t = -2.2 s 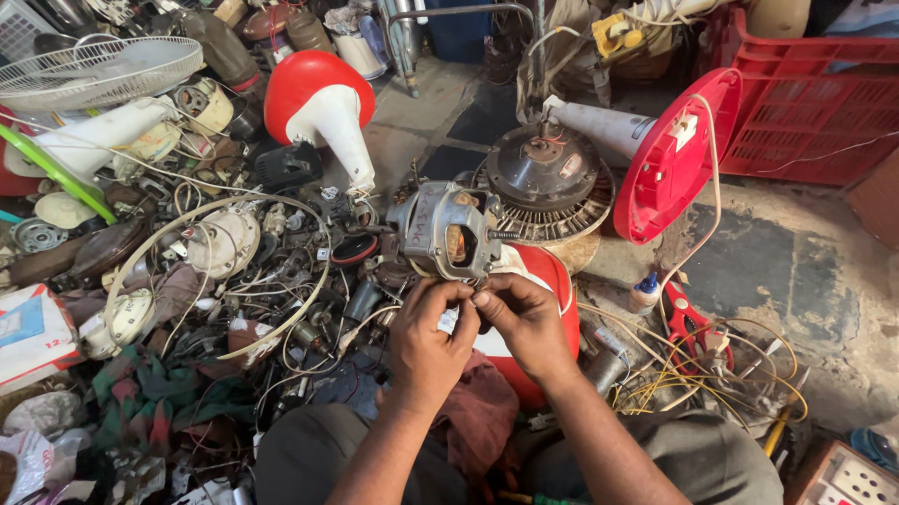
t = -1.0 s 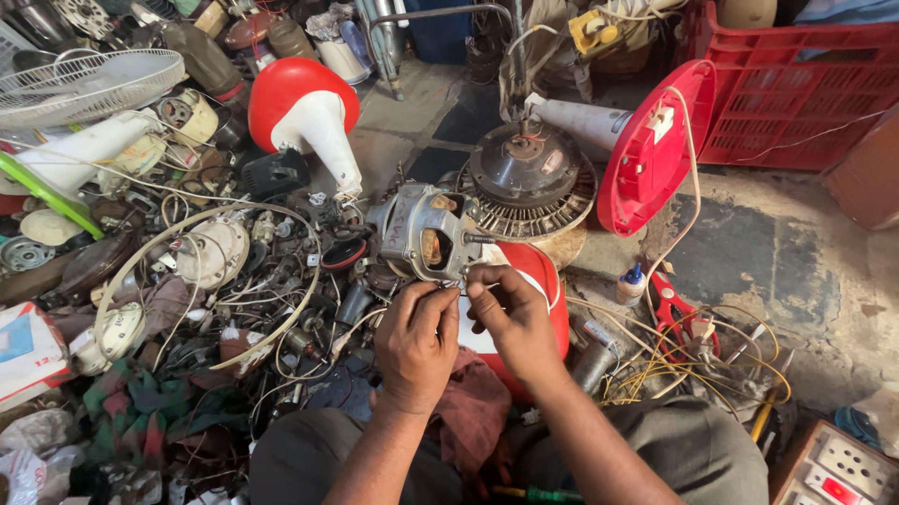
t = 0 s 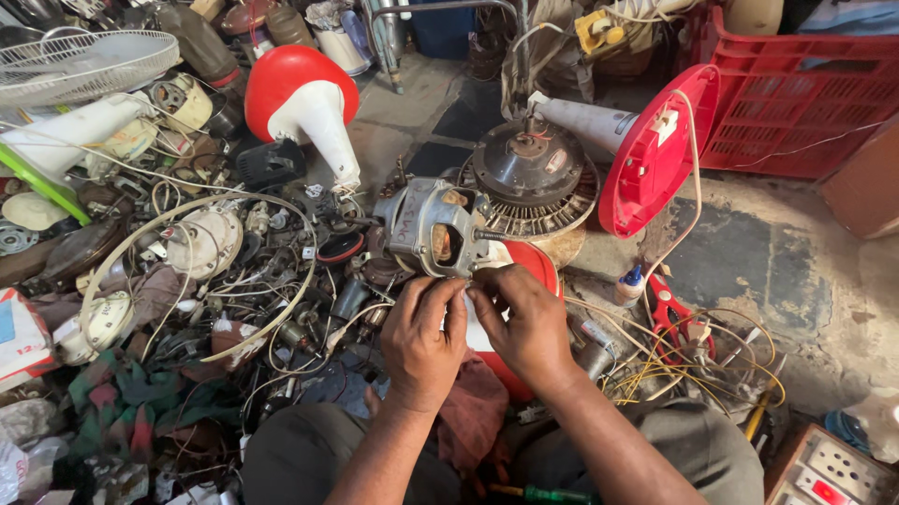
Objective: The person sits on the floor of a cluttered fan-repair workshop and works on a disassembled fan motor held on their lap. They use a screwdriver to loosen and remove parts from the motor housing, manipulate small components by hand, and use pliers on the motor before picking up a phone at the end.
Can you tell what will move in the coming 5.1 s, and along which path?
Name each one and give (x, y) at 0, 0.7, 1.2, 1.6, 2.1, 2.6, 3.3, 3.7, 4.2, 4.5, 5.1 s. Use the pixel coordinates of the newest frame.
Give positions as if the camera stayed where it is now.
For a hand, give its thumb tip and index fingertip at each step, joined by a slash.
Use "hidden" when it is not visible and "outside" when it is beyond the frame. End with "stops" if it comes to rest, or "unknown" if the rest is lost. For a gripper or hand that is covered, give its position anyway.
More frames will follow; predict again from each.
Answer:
silver fan motor: (435, 227) (432, 226) (431, 227) (430, 227) (433, 226) (430, 228) (430, 233) (433, 232) (428, 232) (426, 232) (417, 238)
left hand: (458, 291)/(457, 278) (457, 290)/(456, 277) (458, 290)/(455, 279) (458, 289)/(456, 279) (451, 296)/(455, 275) (458, 290)/(452, 283) (447, 297)/(446, 287) (452, 296)/(443, 287) (448, 321)/(459, 290) (446, 311)/(456, 290) (416, 324)/(427, 309)
right hand: (479, 292)/(485, 282) (485, 291)/(488, 283) (485, 274)/(481, 291) (476, 286)/(486, 283) (474, 283)/(478, 288) (468, 306)/(470, 286) (465, 293)/(463, 297) (483, 294)/(481, 294) (494, 315)/(488, 319) (494, 316)/(495, 313) (458, 294)/(471, 296)

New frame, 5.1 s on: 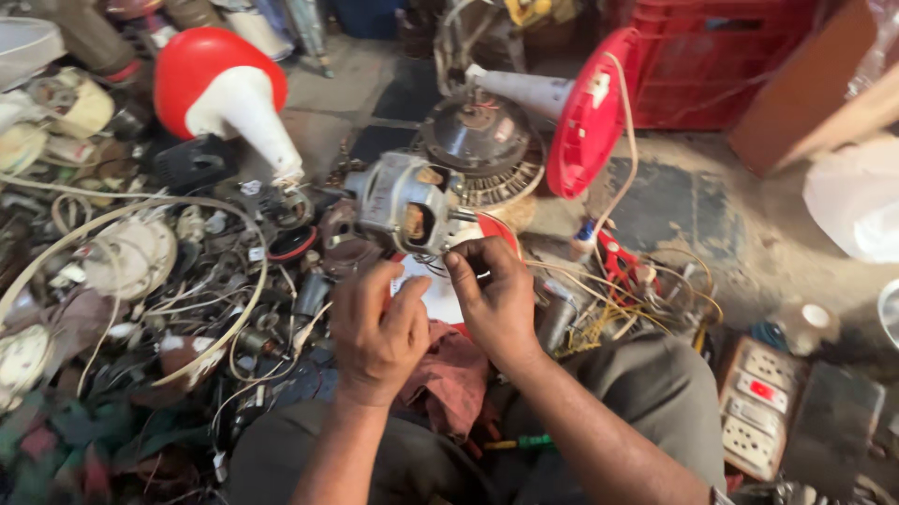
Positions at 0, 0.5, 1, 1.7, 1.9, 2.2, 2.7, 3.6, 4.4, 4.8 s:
silver fan motor: (405, 203) (395, 205) (387, 199) (413, 221) (413, 221) (413, 221) (413, 221) (413, 221) (407, 207) (404, 209)
red-handled pliers: hidden hidden hidden hidden hidden hidden hidden (564, 345) (447, 293) (459, 294)
left hand: (415, 287)/(427, 268) (439, 254)/(446, 207) (446, 241)/(442, 201) (411, 301)/(403, 266) (452, 381)/(436, 335) (422, 380)/(414, 363) (381, 317)/(377, 296) (435, 319)/(415, 280) (438, 259)/(445, 203) (443, 256)/(442, 205)
right hand: (448, 255)/(460, 256) (501, 247)/(509, 245) (643, 361)/(646, 352) (643, 488)/(648, 464) (662, 487)/(670, 463) outside/(792, 501) (754, 495)/(764, 484) (542, 351)/(533, 328) (427, 324)/(456, 267) (444, 315)/(471, 259)

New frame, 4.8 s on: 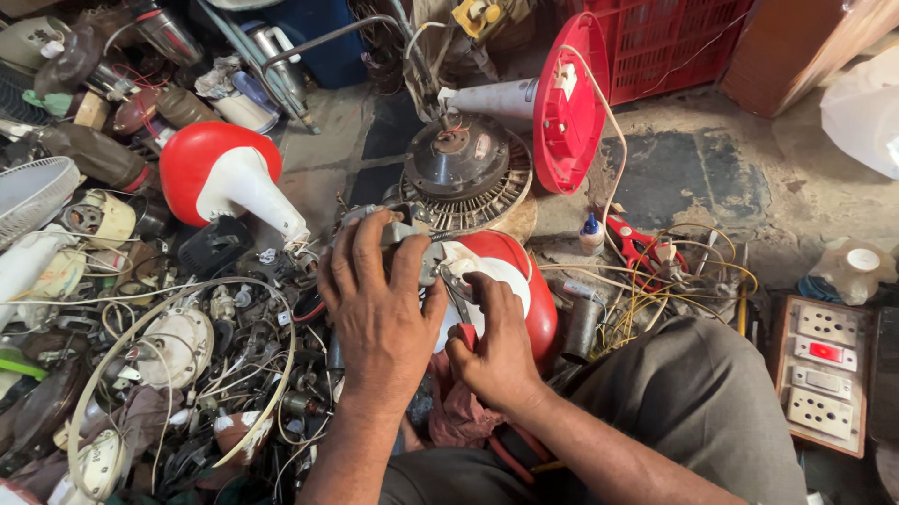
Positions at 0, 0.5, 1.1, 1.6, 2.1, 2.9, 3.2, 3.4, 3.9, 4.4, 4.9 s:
red-handled pliers: (462, 317) (463, 315) (467, 312) (473, 314) (476, 314) (461, 311) (529, 303) (535, 366) (530, 433) stops
left hand: (437, 282)/(419, 234) (438, 282)/(420, 234) (440, 279)/(422, 231) (442, 280)/(425, 235) (444, 277)/(444, 255) (444, 286)/(441, 259) (436, 275)/(431, 260) (438, 287)/(441, 262) (424, 339)/(410, 323) (436, 307)/(426, 301) (447, 297)/(438, 294)
right hand: (459, 338)/(473, 276) (461, 334)/(478, 284) (462, 333)/(479, 283) (459, 336)/(475, 281) (463, 339)/(485, 283) (449, 357)/(440, 316) (512, 322)/(510, 294) (530, 381)/(544, 326) (463, 299)/(468, 271) (463, 288)/(469, 286) (460, 291)/(466, 285)

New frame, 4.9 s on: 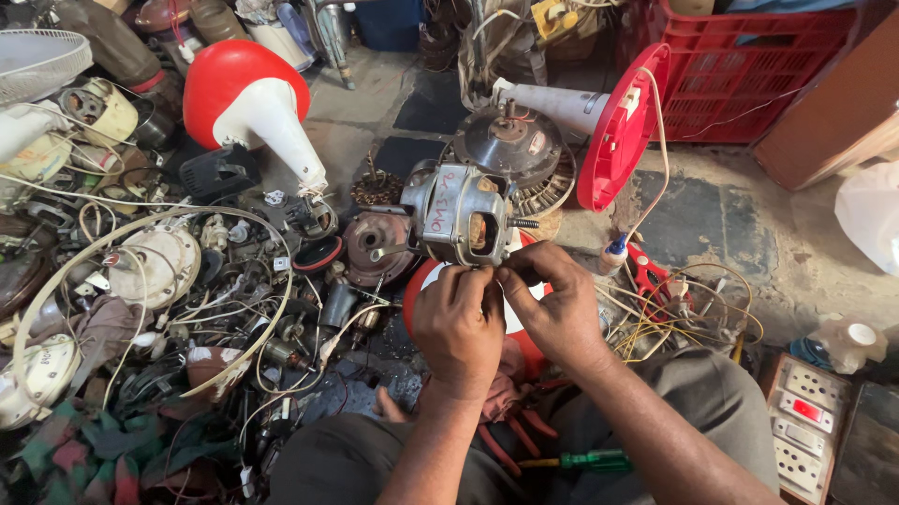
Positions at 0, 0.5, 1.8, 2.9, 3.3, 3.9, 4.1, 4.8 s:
silver fan motor: (461, 213) (461, 214) (463, 215) (463, 214) (460, 214) (461, 213) (466, 212) (479, 215)
right hand: (504, 273)/(511, 269) (517, 261)/(501, 276) (514, 265)/(506, 271) (511, 274)/(518, 265) (516, 281)/(521, 262) (525, 275)/(519, 269) (539, 287)/(534, 281) (543, 302)/(534, 283)

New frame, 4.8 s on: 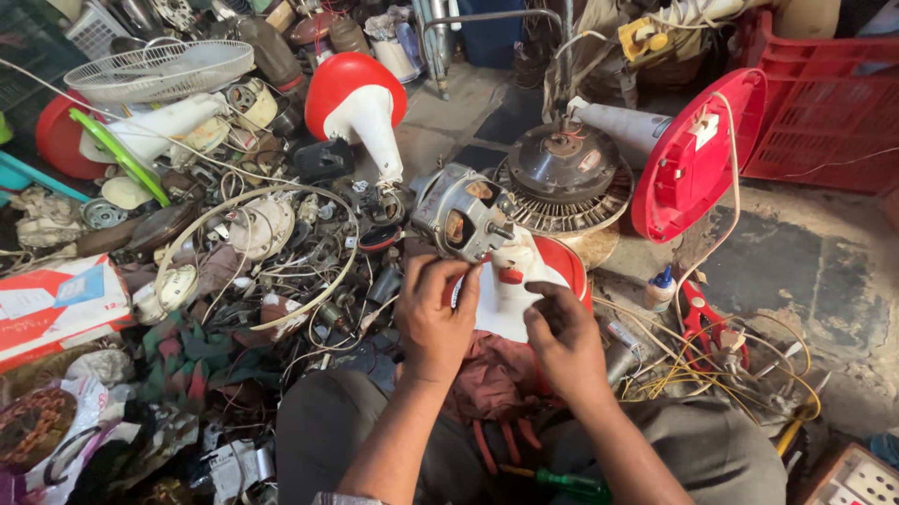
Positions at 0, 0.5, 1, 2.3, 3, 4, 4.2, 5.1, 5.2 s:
silver fan motor: (461, 212) (442, 208) (423, 209) (433, 209) (427, 208) (428, 206) (425, 207) stops
left hand: (475, 271)/(461, 265) (464, 267)/(435, 211) (462, 265)/(435, 211) (474, 279)/(485, 278) (471, 273)/(481, 270) (478, 268)/(486, 266) stops
right hand: (529, 312)/(526, 293) (488, 262)/(485, 269) (518, 274)/(504, 279) (478, 279)/(482, 281) (503, 276)/(504, 282) (501, 268)/(495, 274) (498, 277)/(506, 265) (494, 272)/(494, 270) (496, 276)/(504, 267)

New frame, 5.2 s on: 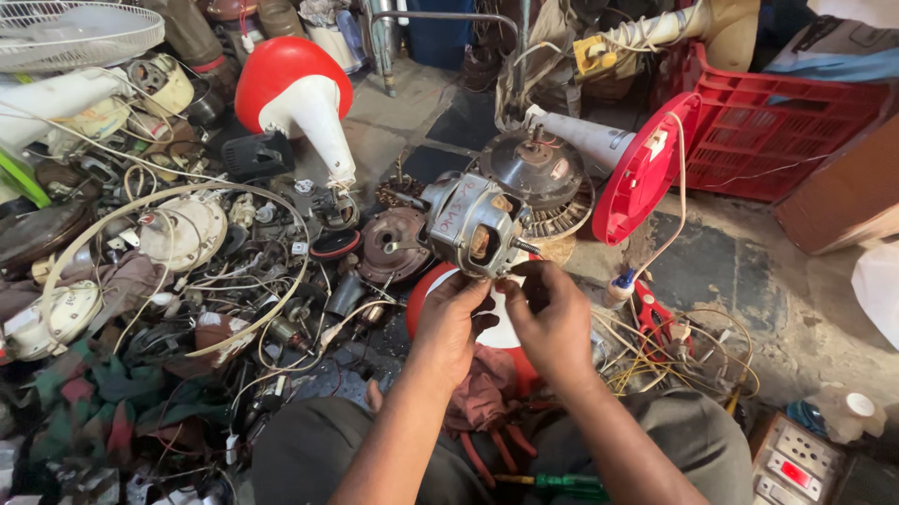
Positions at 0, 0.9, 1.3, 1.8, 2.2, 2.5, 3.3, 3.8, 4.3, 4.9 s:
silver fan motor: (473, 223) (469, 221) (466, 222) (471, 223) (447, 244) stops
dull red cloth rag: (480, 394) (480, 394) (480, 394) (480, 394) (466, 383) (473, 399) (451, 410) (451, 408) (448, 412) (472, 427)
left hand: (483, 277)/(488, 271) (481, 278)/(488, 270) (481, 279)/(486, 273) (482, 279)/(488, 272) (479, 390)/(464, 350) (490, 381)/(479, 380) (455, 412)/(484, 363) (456, 414)/(472, 367) (449, 406)/(464, 364) outside/(652, 494)
right hand: (508, 289)/(513, 279) (501, 285)/(510, 274) (512, 281)/(504, 283) (501, 279)/(505, 282) (654, 451)/(661, 443) outside/(658, 504) outside outside outside outside

